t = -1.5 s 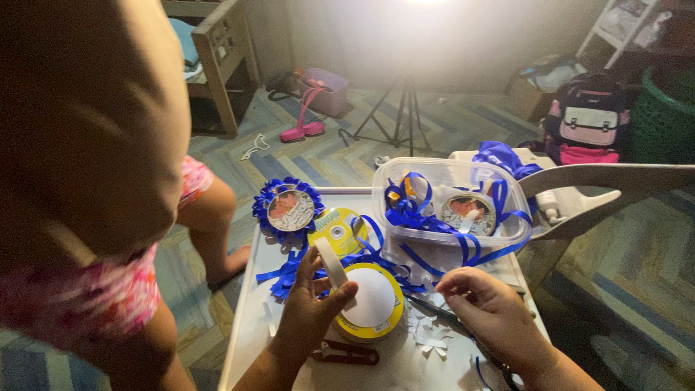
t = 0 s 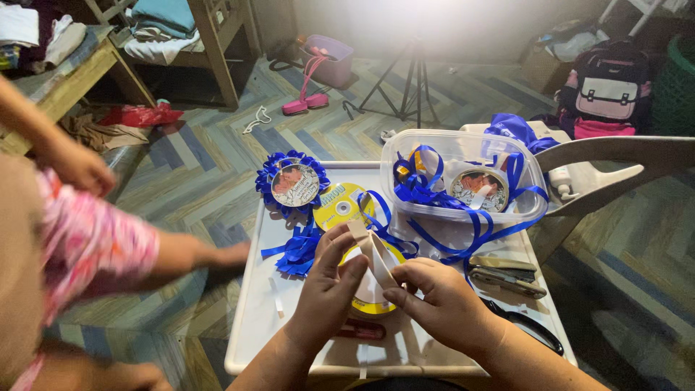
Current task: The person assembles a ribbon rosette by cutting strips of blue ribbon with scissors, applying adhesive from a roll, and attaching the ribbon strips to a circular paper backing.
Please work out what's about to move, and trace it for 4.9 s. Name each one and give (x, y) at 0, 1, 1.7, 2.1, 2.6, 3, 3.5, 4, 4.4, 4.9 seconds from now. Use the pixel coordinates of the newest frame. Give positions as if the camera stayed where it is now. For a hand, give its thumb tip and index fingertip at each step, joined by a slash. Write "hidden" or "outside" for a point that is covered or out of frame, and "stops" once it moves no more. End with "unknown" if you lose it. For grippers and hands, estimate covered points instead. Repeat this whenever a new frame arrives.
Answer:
roll of double-sided tape: (377, 267) (351, 264) (351, 275) (347, 272) (366, 278) (387, 289) (390, 302) (349, 263) (329, 280) (302, 304)
red thread snips: (358, 330) (358, 330) (323, 327) (339, 353) (403, 251) (406, 248) (403, 254) (416, 249) (431, 238) (429, 246)
short cut piece of tape: hidden hidden hidden hidden hidden hidden hidden (314, 194) (349, 224) (389, 260)
left hand: (365, 262)/(362, 233) (329, 256)/(313, 215) (339, 261)/(323, 221) (340, 255)/(326, 223) (360, 260)/(354, 221) (376, 276)/(374, 234) (380, 289)/(384, 248) (335, 271)/(314, 195) (302, 305)/(295, 236) (378, 276)/(390, 278)
right hand: (388, 295)/(386, 284) (494, 318)/(493, 305) (354, 349)/(344, 327) (374, 359)/(371, 344) (416, 260)/(409, 243) (403, 253)/(407, 250) (400, 260)/(407, 258) (417, 254)/(418, 255) (441, 245)/(428, 262) (406, 263)/(403, 262)

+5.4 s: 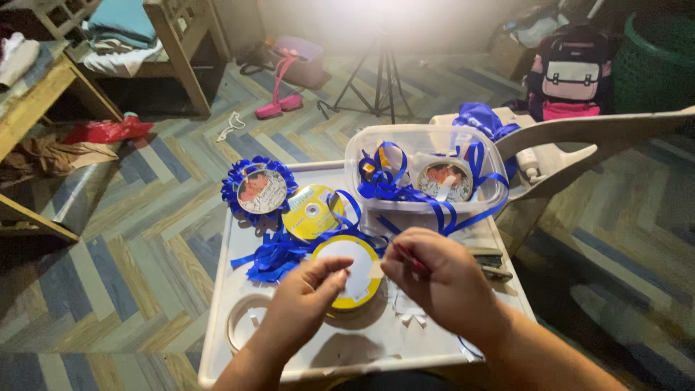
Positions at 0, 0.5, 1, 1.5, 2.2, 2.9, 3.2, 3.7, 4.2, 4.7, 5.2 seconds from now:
red thread snips: (406, 253) (397, 301) (390, 337) stops
large black scissors: (452, 326) (452, 326) (452, 326) (453, 292) (409, 287) (370, 292) (373, 292) (374, 291) (380, 293) (389, 289) (398, 210)
short cut piece of tape: (364, 267) (344, 258) (325, 250) (318, 231) (334, 216) (334, 227) (334, 228) (334, 227) (337, 228) (337, 229) (348, 227)
left hand: (347, 274)/(356, 262) (357, 277)/(352, 271) (323, 257)/(322, 255) (312, 240)/(315, 237) (326, 225)/(330, 223) (333, 234)/(333, 233) (334, 236)/(336, 235) (337, 238)/(337, 237) (338, 238)/(340, 236) (336, 240)/(340, 239) (328, 238)/(339, 227)
right hand: (385, 267)/(394, 268) (387, 240)/(387, 219) (423, 316)/(413, 300) (491, 334)/(460, 281) (439, 344)/(418, 268) (400, 345)/(378, 288) (398, 345)/(379, 289) (396, 343)/(377, 294) (391, 345)/(378, 298) (383, 337)/(378, 285) (383, 250)/(389, 220)

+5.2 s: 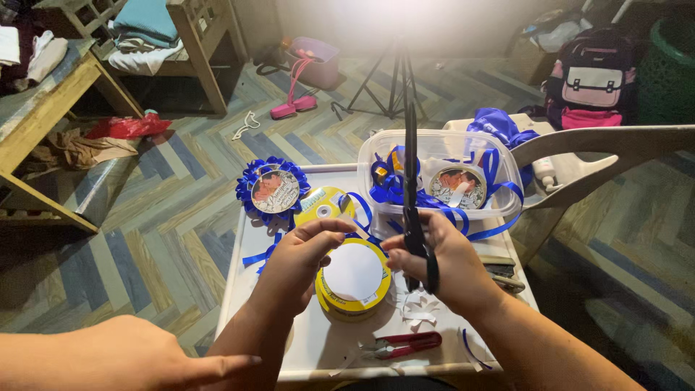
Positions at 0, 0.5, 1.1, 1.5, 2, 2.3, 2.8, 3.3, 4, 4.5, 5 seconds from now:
large black scissors: (413, 217) (391, 197) (379, 192) (380, 189) (407, 167) (406, 169) (406, 172) (408, 172) (411, 169) (416, 167) (416, 177)
short cut piece of tape: (358, 230) (363, 228) (359, 226) (353, 232) (346, 239) (357, 248) (358, 253) (360, 249) hidden hidden hidden
left hand: (339, 240)/(349, 230) (344, 238)/(355, 227) (349, 224)/(345, 217) (347, 219)/(341, 215) (336, 236)/(332, 239) (349, 247)/(342, 252) (350, 246)/(343, 251) (350, 248)/(339, 251) (353, 252)/(333, 243) (319, 228)/(324, 230) (329, 248)/(325, 237)
right hand: (393, 254)/(400, 224) (371, 230)/(384, 202) (374, 231)/(382, 201) (374, 227)/(385, 199) (405, 204)/(422, 171) (405, 204)/(423, 170) (407, 203)/(423, 173) (407, 205)/(425, 172) (409, 204)/(428, 170) (412, 206)/(430, 173) (410, 211)/(428, 175)

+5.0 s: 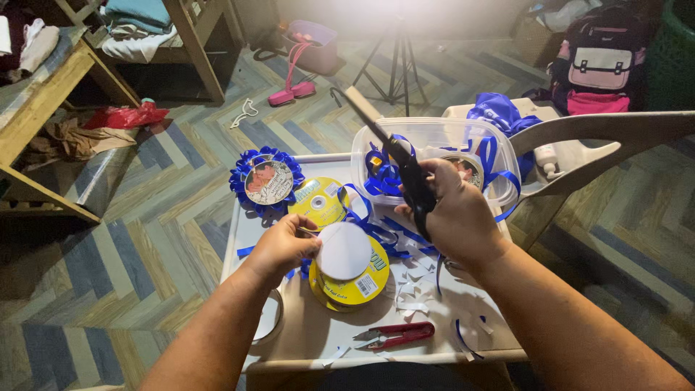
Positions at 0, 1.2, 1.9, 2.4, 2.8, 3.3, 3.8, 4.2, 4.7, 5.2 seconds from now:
large black scissors: (406, 168) (388, 225) (425, 253) (351, 302) stops
left hand: (321, 241)/(318, 229) (321, 204)/(317, 196) (338, 226)/(336, 232) (344, 229)/(339, 233) (347, 230)/(342, 235) (348, 230)/(343, 236) (346, 231)/(339, 230) (350, 235)/(340, 233) (347, 240)/(329, 231) (330, 232)/(320, 216)
right hand: (399, 203)/(418, 166) (406, 260)/(407, 221) (410, 275)/(412, 232) (388, 316)/(371, 277) (386, 315)/(371, 278) (385, 318)/(370, 277) (388, 318)/(371, 276) (387, 313)/(371, 275) (390, 324)/(372, 276) (387, 324)/(371, 279)

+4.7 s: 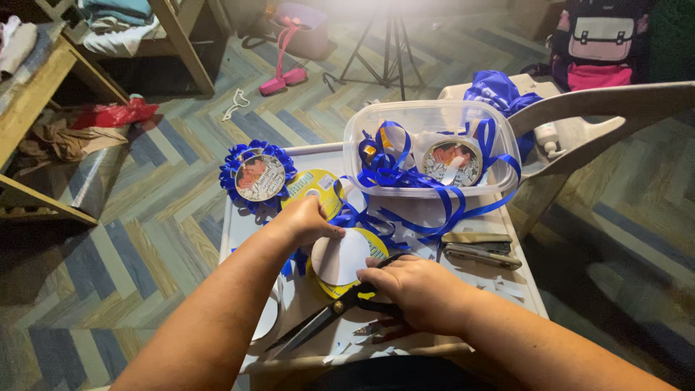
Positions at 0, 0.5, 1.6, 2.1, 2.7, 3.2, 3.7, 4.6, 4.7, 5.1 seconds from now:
roll of double-sided tape: (267, 316) (267, 316) (252, 310) (335, 267) (306, 305) (273, 299) (269, 302) (276, 311) (275, 312) (268, 282)
large black scissors: (342, 303) (341, 303) (443, 196) (388, 194) (382, 186) (398, 197) (398, 269) (384, 258) (384, 257) (393, 253)
left hand: (339, 237)/(320, 228) (319, 230)/(309, 213) (257, 333)/(249, 329) (327, 312)/(326, 302) (322, 292)/(324, 250) (288, 289)/(302, 239) (287, 291)/(290, 213) (288, 287)/(264, 194) (290, 288)/(266, 194) (277, 295)/(258, 211)
right hand: (381, 323)/(362, 275) (379, 323)/(360, 278) (421, 252)/(437, 206) (371, 242)/(384, 199) (365, 236)/(383, 188) (389, 238)/(401, 192) (404, 322)/(395, 264) (391, 310)/(392, 251) (393, 309)/(394, 251) (395, 301)/(401, 246)

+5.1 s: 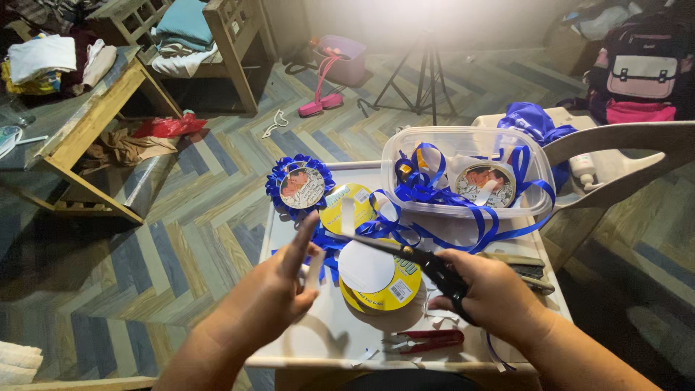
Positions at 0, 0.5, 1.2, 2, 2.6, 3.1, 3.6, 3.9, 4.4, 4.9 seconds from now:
roll of double-sided tape: (311, 277) (307, 299) (301, 333) stops
large black scissors: (424, 263) (428, 267) (430, 237) (402, 216) (401, 218) (400, 220) (401, 222) (401, 222) (403, 223) (424, 208)
short cut piece of tape: (347, 217) (348, 235) (352, 199) (371, 153) (374, 162) (374, 163) (375, 165) (376, 167) (377, 170) (389, 189)
left hand: (314, 293)/(306, 212) (309, 336)/(320, 258) (343, 186)/(348, 188) (367, 159)/(360, 131) (376, 168)/(365, 139) (376, 170)/(363, 141) (377, 172)/(362, 143) (377, 173)/(359, 140) (379, 172)/(356, 138) (381, 184)/(361, 148)
right hand: (424, 309)/(431, 258) (432, 313)/(439, 261) (433, 282)/(442, 229) (405, 241)/(395, 233) (400, 241)/(392, 235) (397, 245)/(395, 234) (396, 247)/(396, 235) (392, 250)/(395, 236) (392, 257)/(403, 239) (406, 250)/(423, 223)

